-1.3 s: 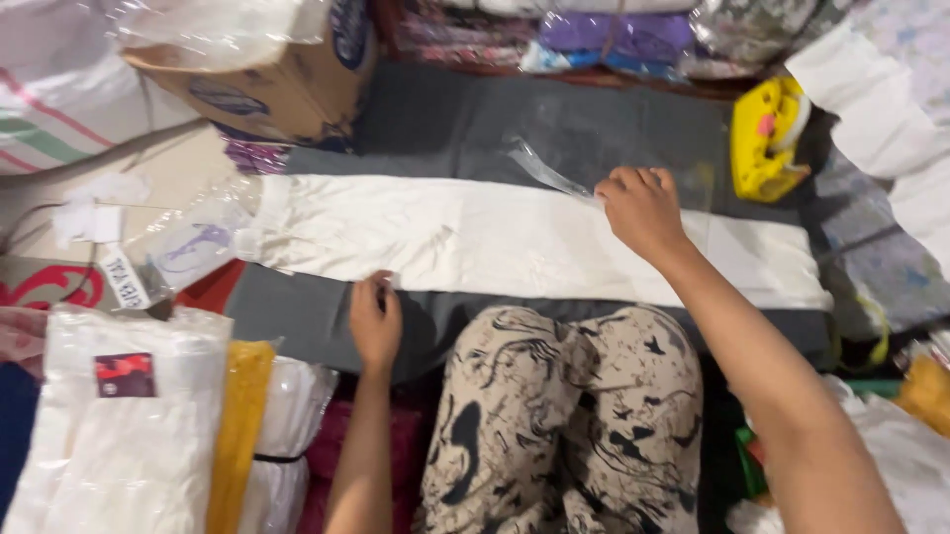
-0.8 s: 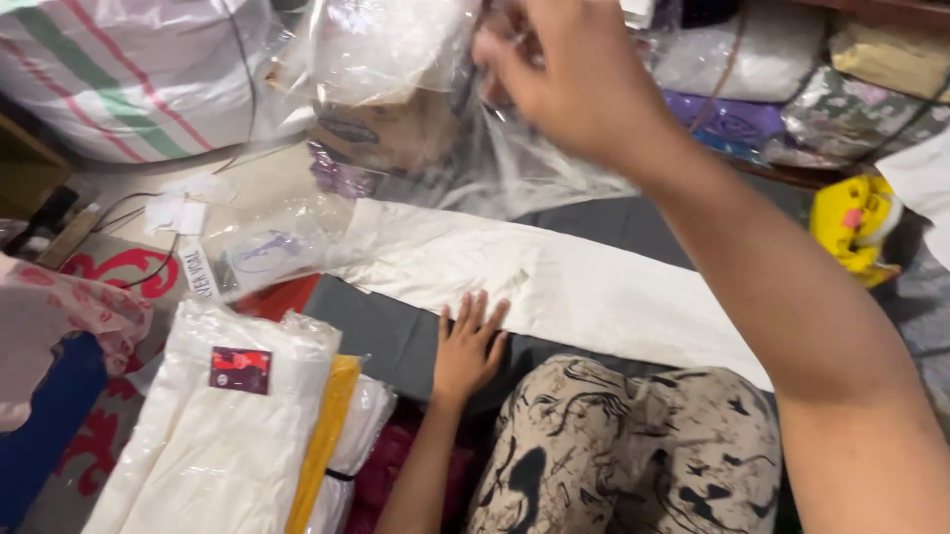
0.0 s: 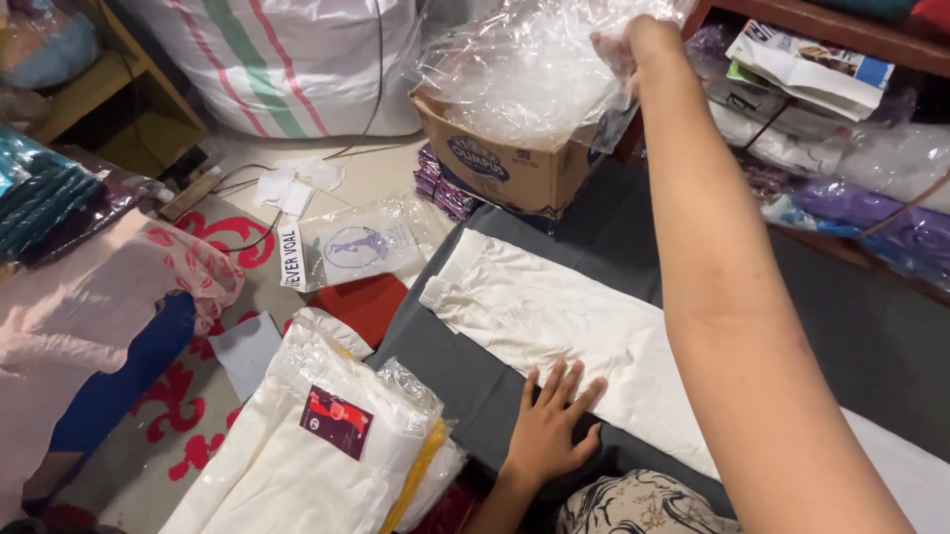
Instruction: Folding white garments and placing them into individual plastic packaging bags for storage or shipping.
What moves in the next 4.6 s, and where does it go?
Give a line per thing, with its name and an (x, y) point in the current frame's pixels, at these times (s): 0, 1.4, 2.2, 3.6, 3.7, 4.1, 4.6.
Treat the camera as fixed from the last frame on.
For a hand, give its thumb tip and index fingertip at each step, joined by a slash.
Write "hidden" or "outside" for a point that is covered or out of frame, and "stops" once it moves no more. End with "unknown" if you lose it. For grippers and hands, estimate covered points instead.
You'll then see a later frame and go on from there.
white pants with red tag: (646, 363) (646, 363) (646, 363) (656, 378) (661, 383) (646, 374) (606, 357)
left hand: (595, 428)/(600, 377) (585, 434)/(597, 388) (539, 383)/(534, 352) (660, 461)/(688, 434) (660, 460)/(688, 435) (662, 462)/(690, 437) (677, 478)/(707, 459)

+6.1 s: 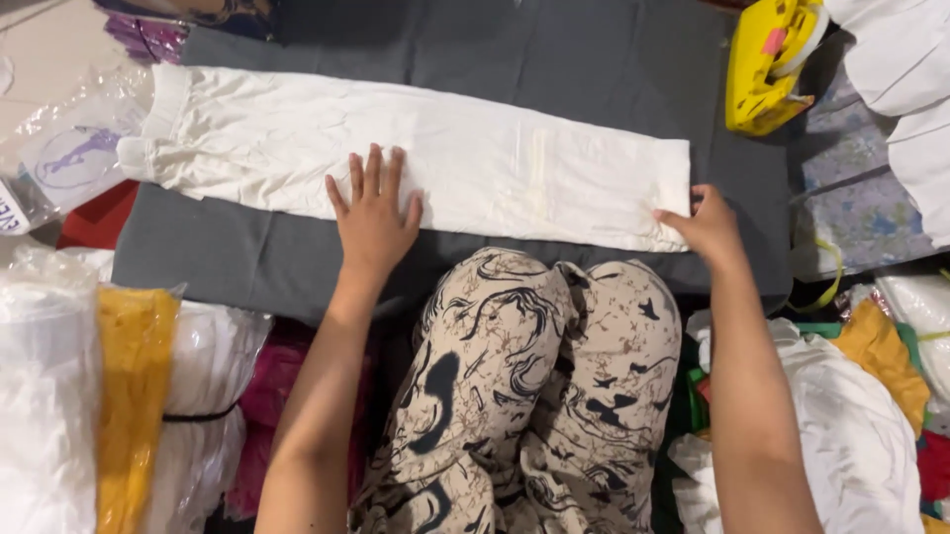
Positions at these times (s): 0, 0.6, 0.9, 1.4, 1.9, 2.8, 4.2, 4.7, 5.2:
white pants with red tag: (423, 160) (392, 161) (354, 146) (352, 145) (357, 151) (361, 146) (437, 158) (441, 157) (558, 91)
left hand: (420, 199)/(402, 149) (455, 120)/(511, 117) (432, 123)/(434, 115) (381, 153)/(398, 138) (244, 189)/(171, 170) (173, 129)/(118, 148) (499, 124)/(492, 96) (517, 126)/(518, 103) (537, 10)/outside
right hand: (657, 217)/(686, 195) (645, 149)/(646, 95) (453, 140)/(440, 80) (495, 179)/(478, 141) (419, 192)/(401, 158) (388, 210)/(370, 170) (513, 175)/(539, 179) (488, 171)/(526, 160) (643, 119)/(689, 41)

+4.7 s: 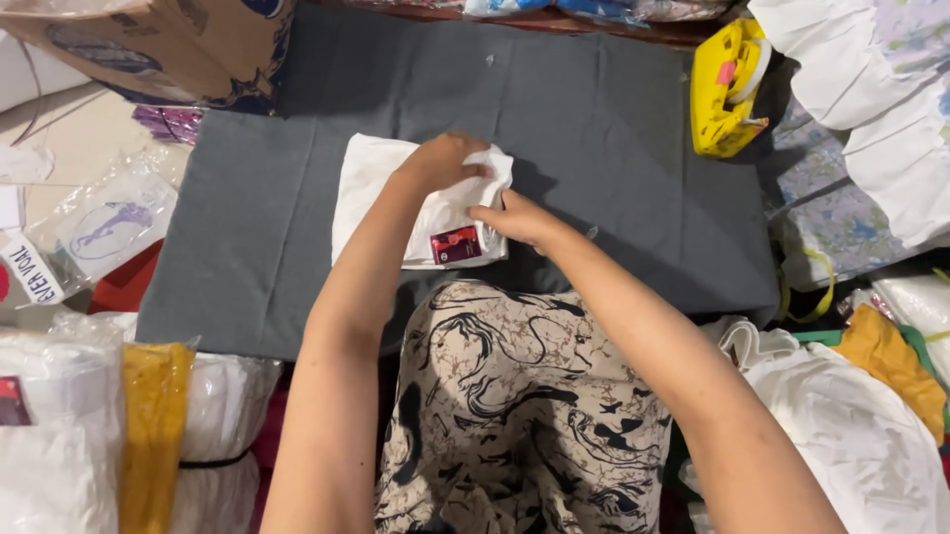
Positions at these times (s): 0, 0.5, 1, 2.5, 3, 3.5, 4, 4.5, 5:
white pants with red tag: (420, 205) (501, 145) (544, 182) (539, 186) (536, 200) (542, 196) (539, 195) (548, 191) (544, 185)
left hand: (485, 170)/(486, 148) (459, 81)/(428, 49) (499, 172)/(472, 148) (488, 143)/(480, 144) (486, 154)/(478, 151) (513, 129)/(498, 129) (505, 162)/(484, 157) (527, 170)/(520, 131) (531, 229)/(529, 162)
right hand: (459, 214)/(498, 200) (568, 162)/(599, 91) (634, 101)/(636, 119) (577, 152)/(602, 132) (584, 158)/(601, 146) (581, 132)/(608, 138) (592, 144)/(620, 130) (581, 165)/(588, 131) (563, 199)/(574, 154)

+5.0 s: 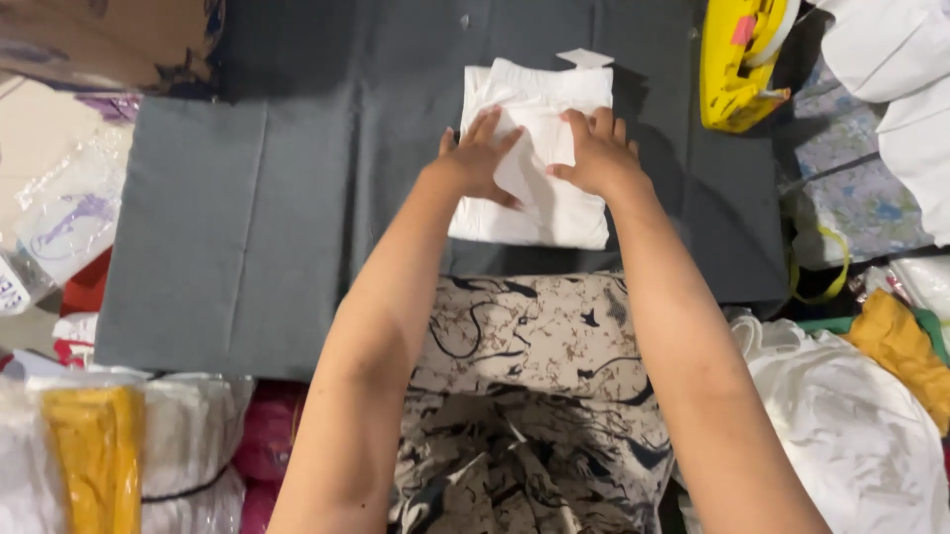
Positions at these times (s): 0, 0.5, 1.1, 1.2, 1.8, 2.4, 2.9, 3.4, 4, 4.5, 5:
white pants with red tag: (534, 156) (528, 137) (523, 148) (524, 149) (531, 152) (531, 152) (526, 150) (533, 150) (535, 154) (518, 151) (513, 168)
left hand: (520, 206)/(517, 128) (445, 190)/(436, 185) (444, 166)/(438, 164) (441, 156)/(438, 153) (521, 153)/(520, 102) (542, 155)/(544, 102) (567, 158)/(568, 106) (510, 112)/(518, 94) (514, 125)/(511, 88) (467, 30)/outside outside
right hand: (555, 172)/(568, 119) (515, 209)/(520, 148) (516, 218)/(520, 160) (516, 214)/(522, 160) (545, 143)/(546, 102) (557, 130)/(550, 115) (585, 41)/(592, 47) (615, 108)/(593, 106) (573, 109)/(574, 66) (546, 131)/(560, 54) (536, 221)/(535, 158)

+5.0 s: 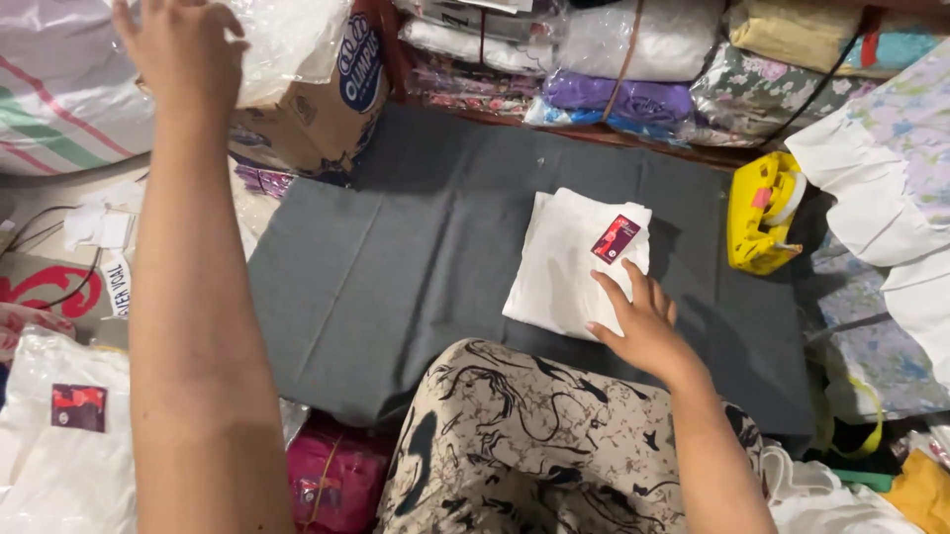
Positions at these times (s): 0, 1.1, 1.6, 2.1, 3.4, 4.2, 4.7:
clear plastic bag: (275, 37) (267, 44) (251, 50) (252, 116) (439, 144) (387, 266) (382, 281)
left hand: (240, 35)/(231, 22) outside (307, 159)/(334, 142) (288, 257)/(299, 257) (242, 71)/(237, 52) (285, 168)/(283, 162) (450, 278)/(426, 247)
right hand: (593, 326)/(599, 275) (550, 310)/(547, 267) (345, 167)/(337, 120) (341, 141)/(314, 102) (649, 176)/(641, 173) (520, 255)/(525, 234) (499, 265)/(517, 240)

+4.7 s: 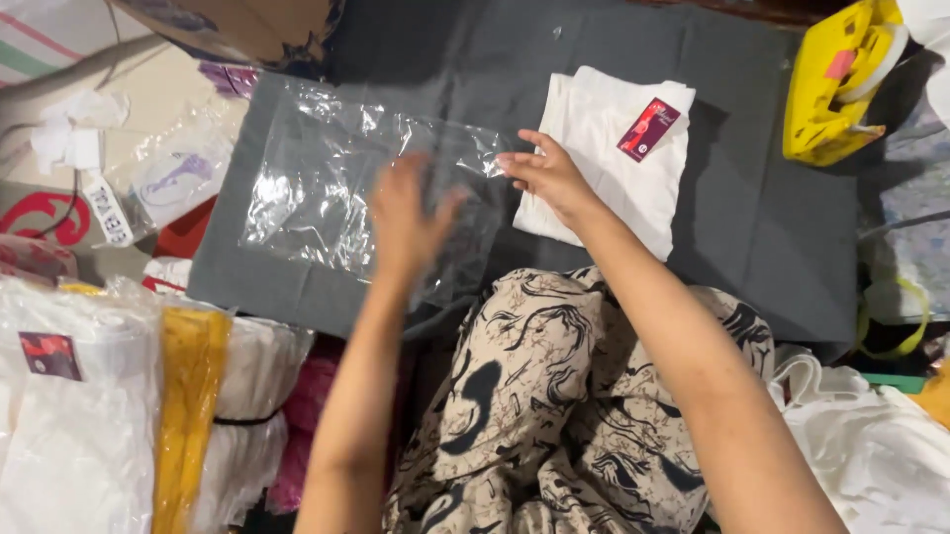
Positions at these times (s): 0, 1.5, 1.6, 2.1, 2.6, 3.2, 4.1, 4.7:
white pants with red tag: (609, 160) (637, 160) (629, 156) (624, 155) (625, 157) (630, 155) (635, 151) (644, 149)
clear plastic bag: (371, 193) (383, 168) stops
left hand: (448, 186)/(417, 149) (601, 104)/(574, 105) (591, 113)/(559, 106) (591, 122)/(556, 106) (583, 114)/(558, 101) (583, 116)/(560, 103) (622, 129)/(615, 74) (622, 109)/(640, 96)
right hand: (504, 166)/(525, 133) (699, 142)/(724, 137) (678, 130)/(708, 133) (627, 142)/(687, 124) (669, 111)/(708, 107) (654, 139)/(692, 133) (659, 138)/(697, 99) (645, 118)/(658, 108)

